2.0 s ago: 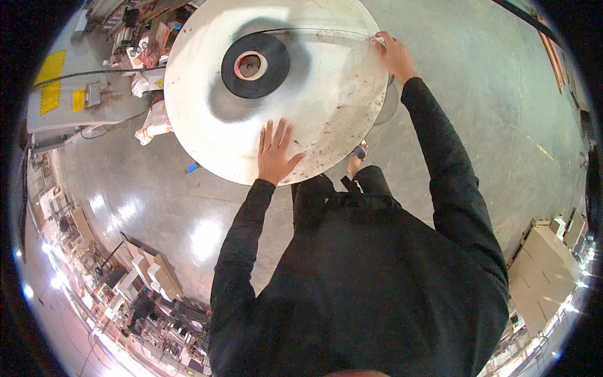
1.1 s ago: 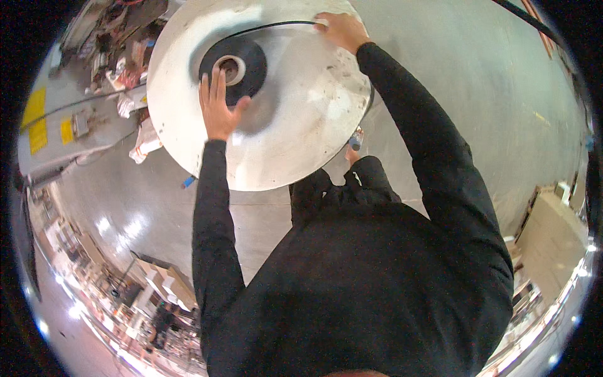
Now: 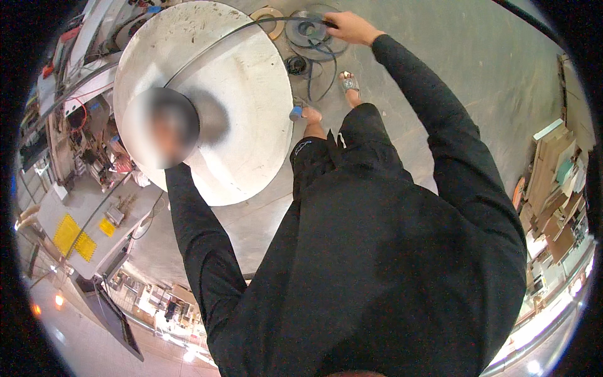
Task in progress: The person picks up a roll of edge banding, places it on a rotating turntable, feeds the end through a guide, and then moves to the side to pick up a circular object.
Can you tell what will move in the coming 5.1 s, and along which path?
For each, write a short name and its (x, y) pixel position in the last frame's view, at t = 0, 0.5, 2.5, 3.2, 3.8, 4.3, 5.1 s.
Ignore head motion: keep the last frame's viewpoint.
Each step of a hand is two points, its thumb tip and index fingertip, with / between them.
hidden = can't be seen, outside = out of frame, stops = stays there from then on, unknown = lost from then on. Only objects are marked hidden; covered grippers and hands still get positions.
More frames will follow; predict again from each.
black edge banding roll: (170, 124) (173, 127) (186, 118) (175, 122) (200, 108) (194, 109) (181, 112)
left hand: (163, 119)/(157, 112) (161, 119)/(154, 111) (181, 105)/(175, 98) (171, 114)/(161, 108) (256, 168)/(224, 159) (279, 115)/(242, 121) (284, 105)/(253, 94)
right hand: (326, 28)/(326, 21) (464, 35)/(462, 27) unknown

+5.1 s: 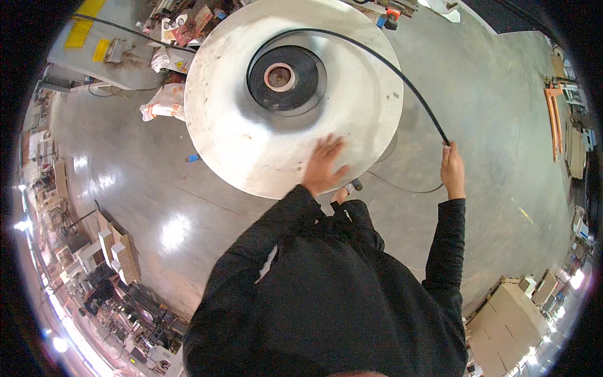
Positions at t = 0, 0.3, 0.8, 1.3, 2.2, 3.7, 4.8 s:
left hand: (348, 169)/(341, 140) (304, 179)/(299, 152) (353, 157)/(344, 135) (371, 98)/(379, 111) (250, 108)/(234, 99) (310, 156)/(309, 151) (248, 182)/(247, 178)
right hand: (446, 148)/(447, 145) (433, 133)/(433, 126) (390, 82)/(390, 78) (364, 49)/(361, 59) (372, 78)/(374, 78) (385, 93)/(406, 86) (304, 102)/(301, 84)

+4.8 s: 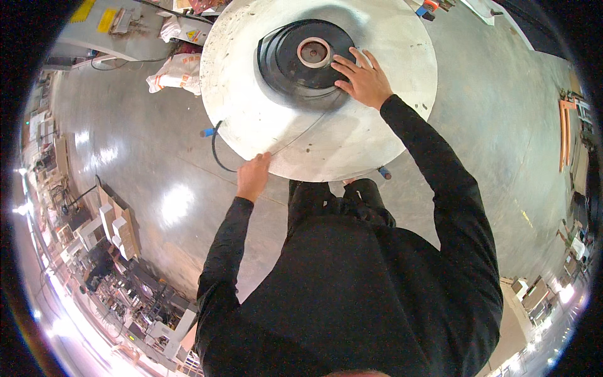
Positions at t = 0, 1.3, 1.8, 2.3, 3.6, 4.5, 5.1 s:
black edge banding roll: (309, 57) (317, 59) (319, 55) (319, 56) (318, 56) (319, 58) (319, 65)
left hand: (268, 161)/(266, 157) (349, 19)/(347, 17) (336, 72)/(334, 64) (325, 112)/(330, 104) (263, 82)/(260, 76) (282, 67)/(276, 59) (291, 72)/(281, 62)
right hand: (336, 82)/(334, 63) (329, 87)/(332, 65) (333, 84)/(334, 65) (337, 82)/(335, 63) (341, 82)/(337, 63) (347, 72)/(359, 60) (350, 73)/(361, 67)

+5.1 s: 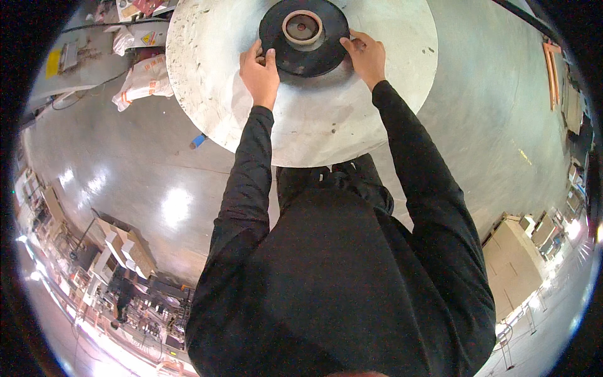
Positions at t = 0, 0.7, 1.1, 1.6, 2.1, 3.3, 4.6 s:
black edge banding roll: (303, 36) (298, 34) (294, 33) (299, 28) (297, 30) (292, 32) (280, 32)
clear tape roll with red core: (302, 28) (302, 28) (302, 28) (299, 7) (229, 11) stops
left hand: (273, 50)/(260, 41) (306, 49)/(301, 46) (295, 50)/(281, 47) (308, 11)/outside (249, 13)/(218, 3) (312, 41)/(308, 39) (276, 44)/(268, 43)
right hand: (340, 39)/(350, 31) (337, 35)/(344, 25) (333, 35)/(339, 23) (332, 28)/(338, 14) (332, 31)/(340, 15) (328, 22)/(331, 16) (317, 32)/(325, 30)

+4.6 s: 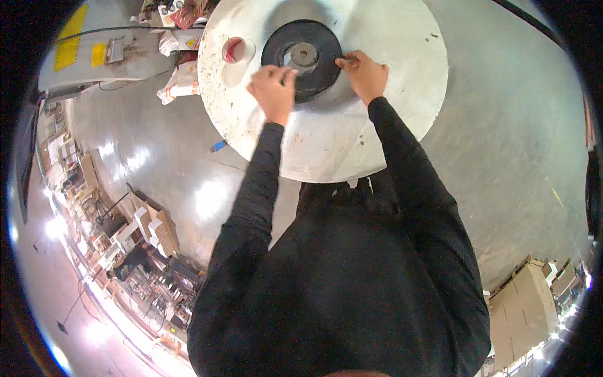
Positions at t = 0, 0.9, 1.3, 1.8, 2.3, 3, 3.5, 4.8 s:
black edge banding roll: (301, 59) (306, 59) (307, 57) (310, 51) (304, 52) (313, 63) (311, 63) (307, 61)
left hand: (297, 72)/(291, 70) (311, 73)/(302, 76) (308, 75)/(269, 71) (288, 56)/(284, 43) (307, 47)/(297, 41) (323, 82)/(317, 76) (338, 70)/(327, 65) (328, 76)/(326, 74)
right hand: (337, 61)/(347, 58) (337, 70)/(346, 61) (339, 69)/(351, 56) (342, 65)/(351, 49) (340, 64)/(346, 52) (349, 44)/(353, 46) (351, 76)/(356, 71) (347, 63)/(350, 60)

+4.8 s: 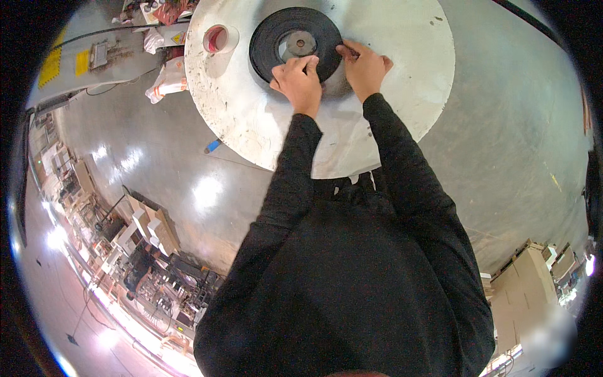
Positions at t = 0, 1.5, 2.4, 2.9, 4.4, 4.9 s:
black edge banding roll: (296, 47) (293, 47) (296, 43) (307, 51) (293, 44) (311, 120)
left hand: (320, 61)/(317, 60) (283, 63)/(280, 62) (281, 55)/(277, 52) (332, 65)/(325, 65) (328, 74)/(311, 52) (332, 156)/(322, 134)
right hand: (340, 47)/(343, 44) (334, 34)/(338, 32) (334, 28)/(337, 27) (347, 38)/(352, 35) (339, 23)/(339, 27) (348, 121)/(352, 114)

